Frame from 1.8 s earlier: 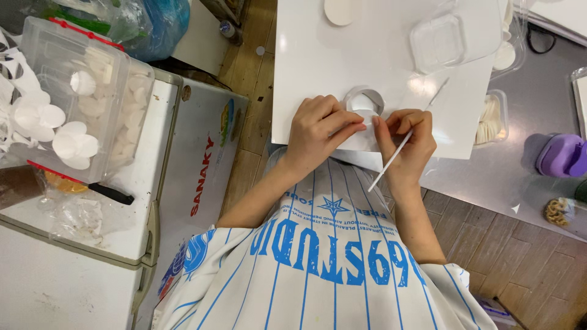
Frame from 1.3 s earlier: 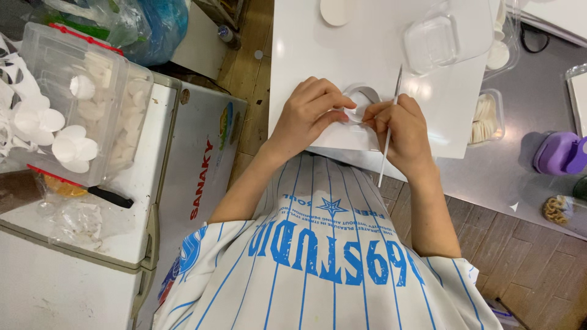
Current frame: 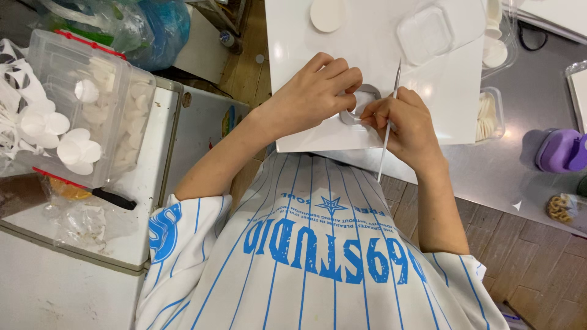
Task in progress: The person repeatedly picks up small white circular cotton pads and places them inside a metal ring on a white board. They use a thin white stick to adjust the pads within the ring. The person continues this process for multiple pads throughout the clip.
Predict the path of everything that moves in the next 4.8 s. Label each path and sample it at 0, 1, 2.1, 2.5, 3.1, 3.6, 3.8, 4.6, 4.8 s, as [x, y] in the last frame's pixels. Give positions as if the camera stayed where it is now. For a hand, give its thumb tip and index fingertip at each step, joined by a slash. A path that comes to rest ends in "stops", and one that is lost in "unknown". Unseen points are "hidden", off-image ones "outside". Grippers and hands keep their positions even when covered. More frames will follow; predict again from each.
thin white brush: [389, 123] [388, 123] [512, 16] [476, 118] [420, 121] [426, 117] [423, 116] [414, 122] [413, 123]
metal ring: [361, 104] [359, 104] [356, 103] [348, 96] [346, 95] [345, 96] [347, 96] [341, 109] [341, 109]
left hand: [339, 100]/[341, 102] [351, 120]/[343, 115] [351, 117]/[345, 117] [347, 116]/[341, 112] [345, 119]/[339, 115] [346, 118]/[338, 114] [351, 119]/[342, 118] [344, 28]/outside [343, 30]/outside
right hand: [368, 123]/[384, 126] [363, 122]/[380, 127] [463, 29]/[475, 26] [424, 93]/[426, 96] [381, 106]/[377, 116] [393, 102]/[388, 114] [400, 101]/[393, 105] [403, 109]/[381, 91] [400, 109]/[379, 93]

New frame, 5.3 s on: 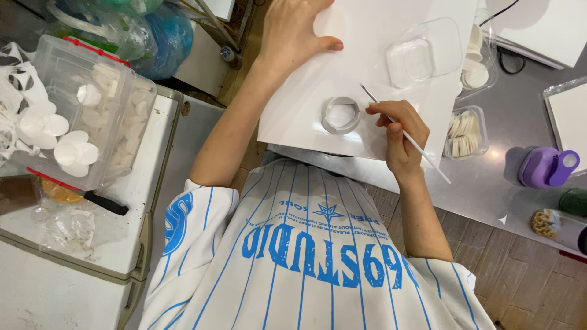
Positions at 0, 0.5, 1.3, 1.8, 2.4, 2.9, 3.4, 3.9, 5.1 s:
thin white brush: [405, 134] [405, 133] [409, 151] [404, 153] [419, 150] [418, 152] [406, 157] [410, 157] [397, 142]
metal ring: [341, 115] [341, 115] [341, 115] [341, 115] [341, 115] [341, 115] [341, 115] [341, 115] [331, 108]
clear plastic container with hinged lid: [410, 61] [410, 61] [410, 61] [410, 61] [410, 61] [389, 49] [383, 46] stops
thin white round pad: hidden [331, 23] [365, 138] [367, 140] [388, 131] [387, 133] [372, 138] [375, 140] [352, 122]
left hand: [339, 48]/[329, 5] [337, 46]/[325, 9] [371, 165]/[376, 116] [286, 98]/[265, 69] [403, 90]/outside [374, 74]/outside [264, 193]/[261, 204] [262, 190]/[253, 192] [325, 123]/[322, 120]
right hand: [393, 121]/[371, 106] [393, 119]/[371, 106] [372, 141]/[397, 138] [372, 138]/[395, 143] [392, 124]/[413, 134] [391, 125]/[411, 134] [377, 138]/[399, 145] [381, 137]/[402, 143] [364, 127]/[392, 127]

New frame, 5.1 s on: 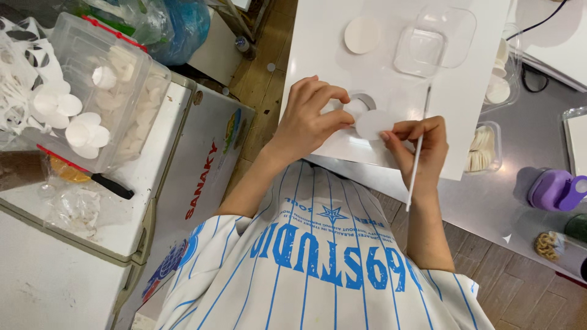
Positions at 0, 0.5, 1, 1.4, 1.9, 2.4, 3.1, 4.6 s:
thin white brush: [418, 148] [418, 151] [404, 135] [401, 134] [399, 133] [398, 135] [379, 137] [426, 161]
thin white round pad: [374, 125] [368, 132] [357, 124] [355, 124] [355, 123] [364, 123] [357, 134] [356, 124]
left hand: [348, 123]/[346, 120] [347, 118]/[348, 109] [347, 119]/[336, 122] [345, 120]/[334, 125] [344, 120]/[334, 124] [362, 126]/[354, 120] [356, 140]/[348, 132] [361, 136]/[348, 131]
right hand: [386, 131]/[414, 134] [382, 134]/[410, 135] [374, 117]/[400, 120] [372, 117]/[397, 120] [370, 115]/[395, 120] [369, 122]/[390, 125] [369, 142]/[380, 132] [400, 138]/[412, 145]

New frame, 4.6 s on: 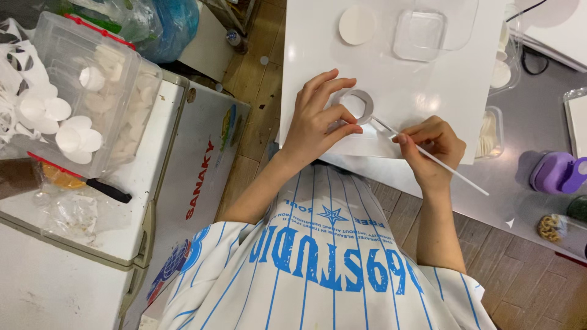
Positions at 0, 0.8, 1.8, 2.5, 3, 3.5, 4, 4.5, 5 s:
thin white brush: [429, 156] [438, 126] [423, 123] [429, 115] [505, 77] [525, 30] [469, 135] [451, 131] [451, 136]
thin white round pad: hidden hidden hidden hidden hidden hidden [361, 30] [395, 88] [404, 123]
left hand: [361, 132]/[347, 128] [359, 133]/[349, 125] [357, 133]/[348, 125] [357, 133]/[349, 126] [353, 135]/[350, 124] [353, 112]/[345, 97] [365, 54]/[355, 9] [398, 108]/[406, 56] [356, 131]/[351, 127]
right hand: [401, 132]/[414, 140] [396, 122]/[401, 122] [384, 120]/[388, 124] [389, 110]/[389, 118] [459, 59]/[464, 64] [484, 19]/[483, 19] [460, 117]/[463, 112] [427, 116]/[433, 98] [419, 119]/[424, 116]

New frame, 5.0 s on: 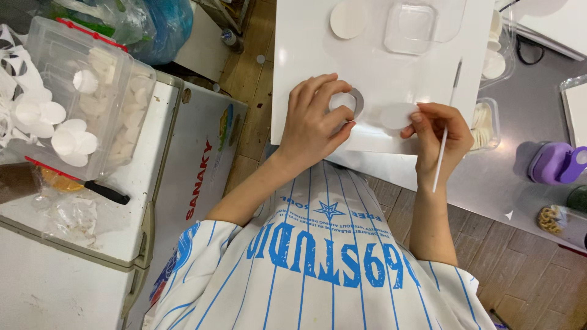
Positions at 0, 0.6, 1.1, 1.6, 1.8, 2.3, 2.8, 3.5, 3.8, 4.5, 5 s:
thin white brush: [447, 126] [387, 127] [388, 126] [387, 124] [387, 123] [387, 123] [386, 124] [378, 120] [379, 117] [483, 21] [415, 135]
thin white round pad: [399, 116] [341, 128] [339, 125] [338, 124] [339, 123] [338, 123] [338, 125] [342, 118] [343, 118] [344, 122] [342, 113]
left hand: [351, 124]/[345, 120] [327, 121]/[319, 123] [327, 119]/[318, 123] [326, 119]/[318, 122] [326, 118]/[317, 122] [327, 119]/[317, 123] [327, 118]/[316, 123] [342, 124]/[333, 118] [338, 125]/[331, 117] [346, 128]/[335, 121] [343, 120]/[334, 116]
right hand: [414, 111]/[419, 107] [353, 120]/[365, 100] [353, 114]/[364, 100] [353, 113]/[365, 99] [353, 112]/[366, 98] [352, 113]/[365, 98] [351, 115]/[365, 98] [350, 125]/[351, 117] [361, 120]/[365, 126] [451, 20]/[459, 26] [398, 121]/[402, 117]

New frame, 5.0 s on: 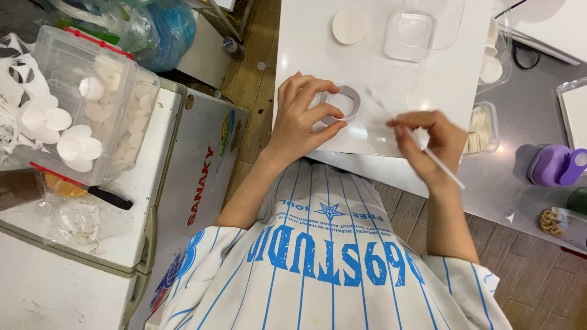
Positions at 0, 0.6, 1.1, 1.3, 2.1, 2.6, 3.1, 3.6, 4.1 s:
thin white brush: [415, 138] [393, 164] [427, 148] [426, 150] [432, 135] [402, 131] [389, 123] stops
thin white round pad: hidden hidden [351, 27] [353, 28] [384, 114] [357, 128] [341, 122] stops
left hand: [344, 125]/[336, 121] [345, 127]/[339, 118] [353, 55]/[345, 4] [359, 50]/[353, 2] [371, 140]/[369, 92] [330, 116]/[320, 115] [330, 119]/[320, 124] [329, 118]/[318, 124] [329, 107]/[318, 104]
right hand: [399, 125]/[402, 121] [379, 150]/[384, 148] [417, 134]/[420, 117] [415, 135]/[418, 119] [397, 118]/[423, 126] [372, 121]/[380, 116] [354, 106]/[378, 111] stops

